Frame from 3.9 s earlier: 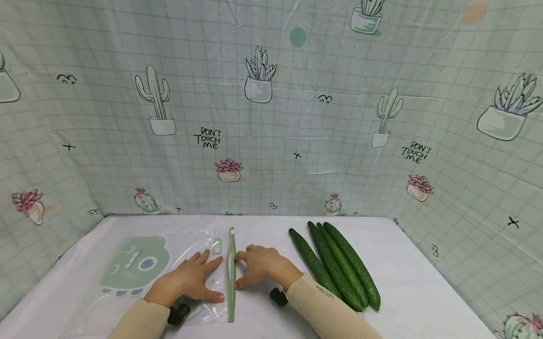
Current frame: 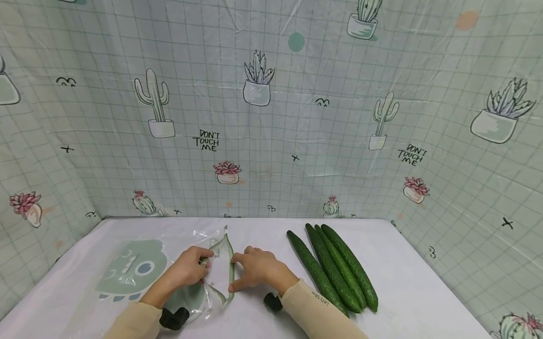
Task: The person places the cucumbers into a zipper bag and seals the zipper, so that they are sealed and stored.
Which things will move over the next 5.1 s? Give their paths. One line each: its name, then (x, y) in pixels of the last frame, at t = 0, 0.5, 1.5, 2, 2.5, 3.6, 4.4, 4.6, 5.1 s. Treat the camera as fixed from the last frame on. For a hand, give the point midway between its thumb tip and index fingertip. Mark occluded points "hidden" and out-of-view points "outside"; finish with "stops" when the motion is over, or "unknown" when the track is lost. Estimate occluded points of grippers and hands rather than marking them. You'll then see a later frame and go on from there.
dark green cucumber: (316, 271) (316, 271) (316, 271) (316, 271) (316, 271) (316, 271) (311, 279) (306, 281) (297, 284)
right hand: (234, 273) (233, 271) (233, 274) (234, 271) (276, 264) (308, 276) (304, 280) (300, 282) (299, 289)

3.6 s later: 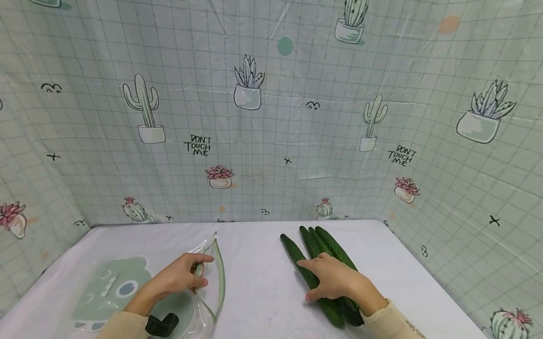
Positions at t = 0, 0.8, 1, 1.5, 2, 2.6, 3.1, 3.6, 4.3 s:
dark green cucumber: (311, 279) (305, 282) (300, 283) (291, 287) (284, 283) (283, 275) (287, 267) (269, 283) (235, 300)
right hand: (302, 278) (298, 283) (294, 285) (293, 292) (293, 286) (293, 277) (299, 268) (287, 282) (259, 297)

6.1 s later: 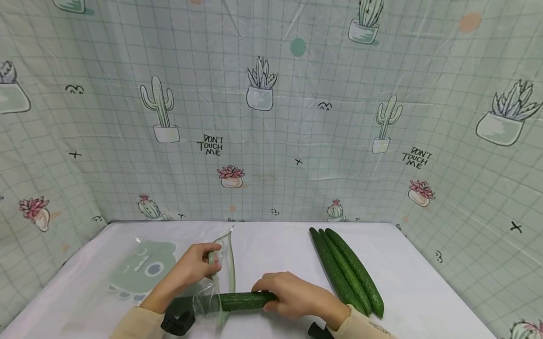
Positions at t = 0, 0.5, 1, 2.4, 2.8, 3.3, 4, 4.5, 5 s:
dark green cucumber: (214, 303) (190, 299) (178, 300) (167, 301) (164, 301) (161, 300) stops
right hand: (259, 299) (239, 291) (232, 292) (227, 297) (231, 297) (226, 298) (227, 295) (235, 291) (278, 278)

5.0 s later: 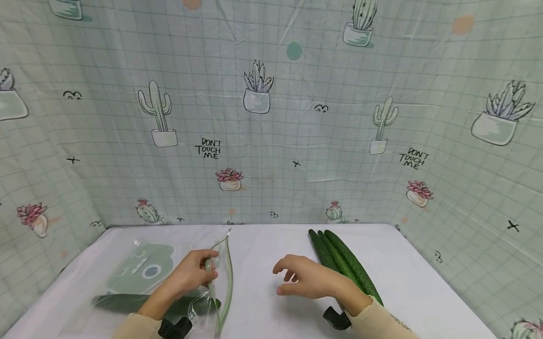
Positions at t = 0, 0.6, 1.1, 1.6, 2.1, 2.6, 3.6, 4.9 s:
dark green cucumber: (333, 272) (333, 272) (334, 277) (326, 276) (320, 280) (312, 276) (293, 272) (226, 287)
right hand: (277, 281) (321, 273) (328, 279) (320, 283) (318, 284) (315, 277) (311, 274) (254, 283)

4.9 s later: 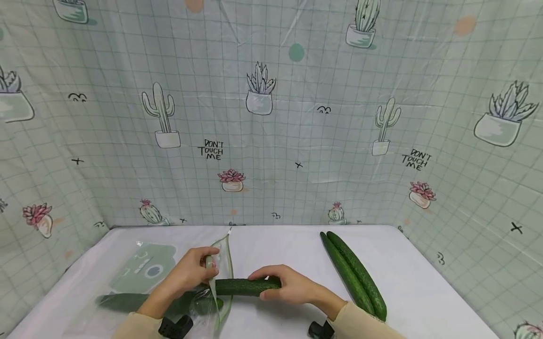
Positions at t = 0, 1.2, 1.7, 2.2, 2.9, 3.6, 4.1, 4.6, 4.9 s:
dark green cucumber: (228, 287) (208, 292) (208, 291) (192, 286) (172, 287) (166, 288) (162, 288) (158, 289) (156, 289)
left hand: (222, 258) (221, 258) (221, 257) (219, 254) (218, 253) (210, 256) stops
right hand: (256, 284) (249, 295) (251, 291) (236, 283) (219, 282) (225, 286) (224, 286) (219, 286) (217, 286)

